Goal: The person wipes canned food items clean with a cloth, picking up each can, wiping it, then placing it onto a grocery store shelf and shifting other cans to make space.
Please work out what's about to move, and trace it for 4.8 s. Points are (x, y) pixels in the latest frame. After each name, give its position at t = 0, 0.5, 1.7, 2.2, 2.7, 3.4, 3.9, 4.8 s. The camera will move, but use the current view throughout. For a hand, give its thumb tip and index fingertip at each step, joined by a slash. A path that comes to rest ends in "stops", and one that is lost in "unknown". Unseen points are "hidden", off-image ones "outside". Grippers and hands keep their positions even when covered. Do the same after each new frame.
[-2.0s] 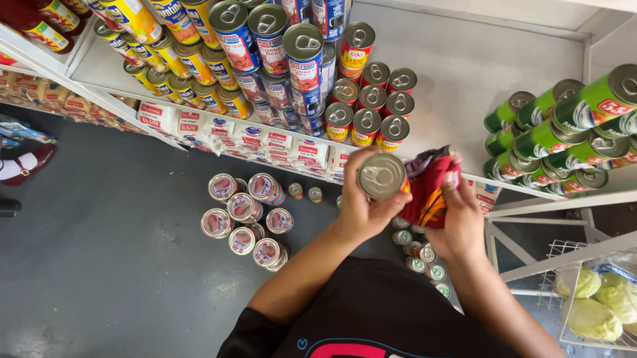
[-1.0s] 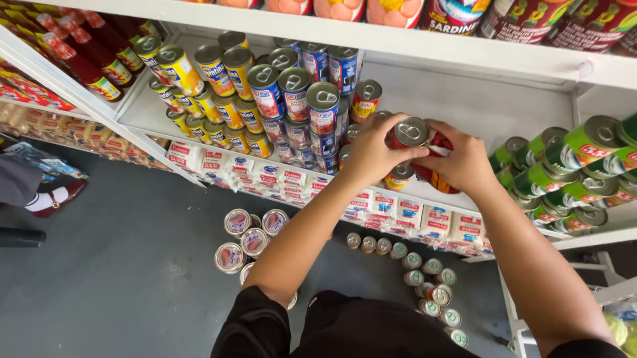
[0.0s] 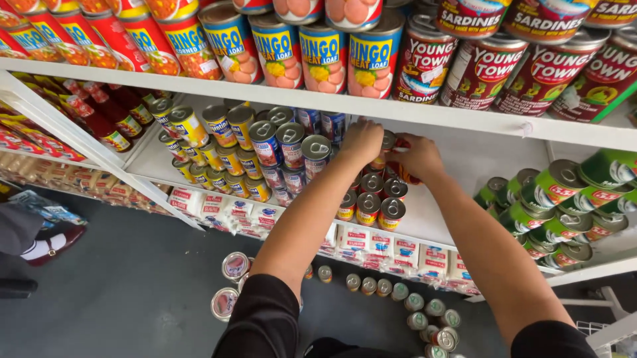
red patterned cloth: (403, 165) (405, 167) (413, 181) (407, 176) (402, 174) (410, 172) (417, 172) (422, 181)
left hand: (378, 143)/(375, 135) (384, 156)/(375, 132) (377, 138)/(380, 125) (378, 142)/(381, 123) (380, 146)/(377, 130) (379, 151)/(377, 133) (378, 156)/(378, 134) (376, 132)/(376, 132)
right hand: (383, 158)/(395, 136) (382, 157)/(394, 137) (390, 181)/(408, 171) (379, 181)/(391, 166) (370, 176)/(386, 160) (384, 176)/(395, 162) (398, 174)/(396, 154) (406, 181)/(397, 159)

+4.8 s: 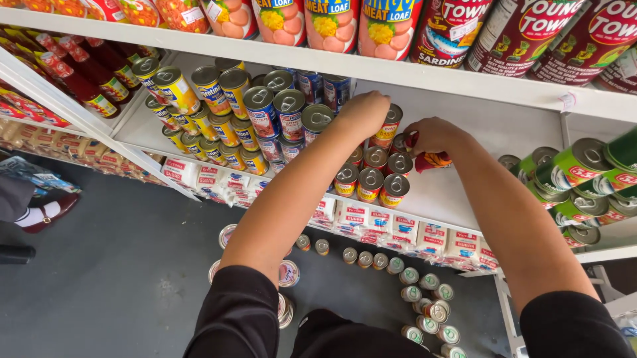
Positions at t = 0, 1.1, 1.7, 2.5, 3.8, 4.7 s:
red patterned cloth: (431, 159) (403, 233) (426, 240) (424, 201) (431, 199) (433, 311)
red and yellow Karne Norte can: (387, 124) (382, 136) stops
left hand: (384, 105)/(384, 105) (350, 201)/(327, 185) (346, 205)/(325, 185) (366, 177)/(353, 157) (364, 178)/(356, 159) (391, 275)/(389, 269)
right hand: (414, 158)/(405, 135) (383, 214)/(399, 198) (404, 226)/(412, 200) (408, 181)/(373, 169) (412, 189)/(407, 157) (451, 298)/(452, 292)

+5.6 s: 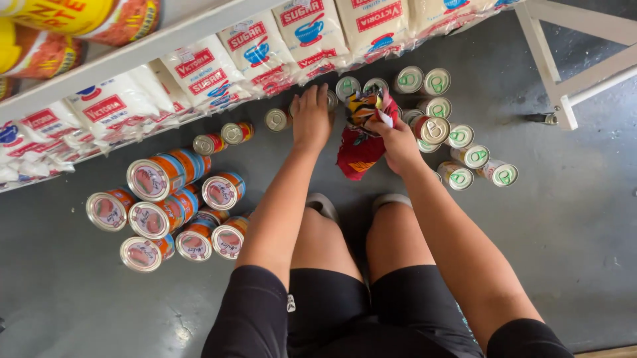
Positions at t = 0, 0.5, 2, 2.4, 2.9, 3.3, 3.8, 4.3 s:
red patterned cloth: (364, 137) (416, 176) hidden hidden hidden hidden hidden hidden
red and yellow Karne Norte can: (327, 100) (327, 204) hidden hidden hidden hidden hidden hidden
left hand: (330, 114)/(324, 84) (358, 227)/(306, 162) unknown
right hand: (371, 125)/(371, 113) (430, 168)/(447, 124) unknown

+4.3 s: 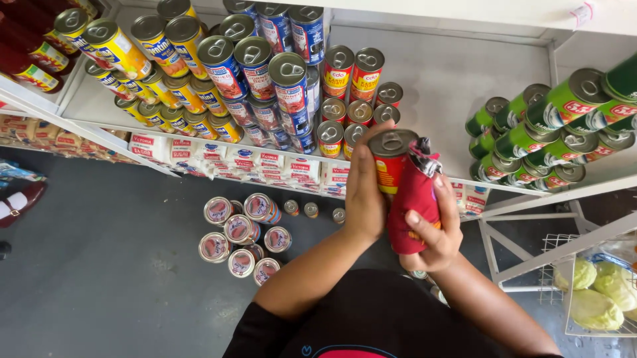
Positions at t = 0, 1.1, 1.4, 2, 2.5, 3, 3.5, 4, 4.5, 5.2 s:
red patterned cloth: (415, 202) (431, 164) (427, 185) (433, 178) (422, 193) (405, 215) (421, 210) (418, 234) (428, 226) (421, 229)
red and yellow Karne Norte can: (392, 160) (391, 175) (388, 178) (389, 172) (379, 181) (364, 161) (363, 164) (365, 176) stops
left hand: (360, 147)/(389, 126) (403, 187)/(391, 136) (396, 179)/(380, 144) (421, 195)/(401, 145) (362, 154)/(387, 140) (327, 132)/(364, 137) (327, 142)/(354, 132) (357, 170)/(357, 139) (367, 171)/(360, 144) (372, 170)/(360, 142)
right hand: (409, 226)/(417, 202) (422, 202)/(449, 166) (418, 210)/(441, 187) (408, 215)/(449, 176) (409, 226)/(435, 185) (390, 230)/(413, 206) (417, 223)/(428, 194) (410, 230)/(428, 199) (417, 227)/(445, 206) (407, 221)/(431, 197)

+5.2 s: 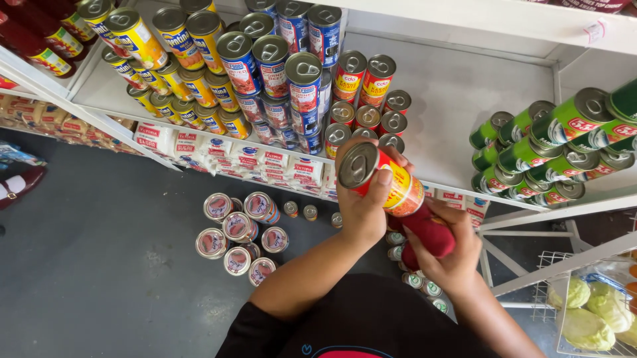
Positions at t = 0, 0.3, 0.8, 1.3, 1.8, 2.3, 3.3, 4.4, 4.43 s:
red patterned cloth: (428, 235) (440, 201) (421, 234) (460, 198) (433, 234) (425, 240) (417, 246) (435, 247) (433, 248)
red and yellow Karne Norte can: (381, 178) (381, 180) (388, 179) (397, 178) (408, 189) (396, 194) (390, 188) (388, 201) (388, 203)
left hand: (388, 172)/(376, 144) (389, 172)/(378, 146) (399, 174)/(382, 142) (416, 176)/(399, 146) (430, 190)/(413, 156) (414, 193)/(395, 163) (411, 190)/(391, 158) (405, 206)/(391, 173) (406, 207)/(392, 173)
right hand: (414, 226)/(440, 204) (430, 209)/(458, 187) (412, 225)/(431, 202) (451, 209)/(471, 180) (418, 227)/(425, 199) (412, 233)/(419, 207) (409, 238)/(419, 215) (419, 245)/(429, 221) (417, 246)/(426, 221)

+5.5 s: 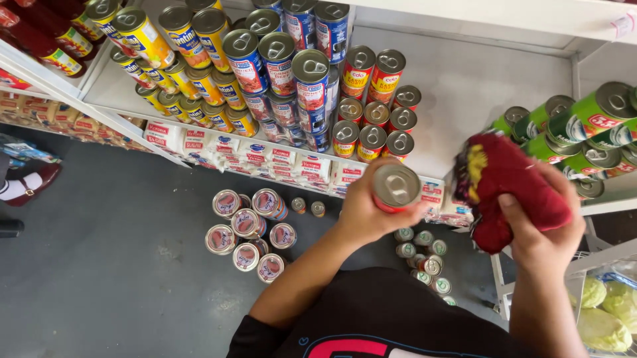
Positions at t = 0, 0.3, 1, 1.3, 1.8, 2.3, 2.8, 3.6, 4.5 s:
red patterned cloth: (506, 189) (411, 220) (451, 221) (431, 231) (430, 231) (440, 220) (434, 216) (432, 210) (425, 199)
red and yellow Karne Norte can: (396, 189) (399, 195) (404, 208) (400, 214) (403, 221) (405, 213) (405, 215) (401, 205) (396, 198)
left hand: (425, 209)/(403, 167) (420, 219)/(420, 199) (417, 234)/(405, 191) (415, 235)/(398, 198) (419, 245)/(399, 207) (416, 236)/(405, 195) (420, 234)/(404, 195) (413, 222)/(401, 184) (407, 219)/(394, 183)
right hand: (497, 196)/(518, 174) (422, 246)/(413, 207) (465, 243)/(453, 205) (431, 256)/(416, 217) (435, 255)/(418, 222) (455, 249)/(427, 214) (447, 243)/(418, 211) (446, 239)/(420, 204) (444, 233)/(416, 191)

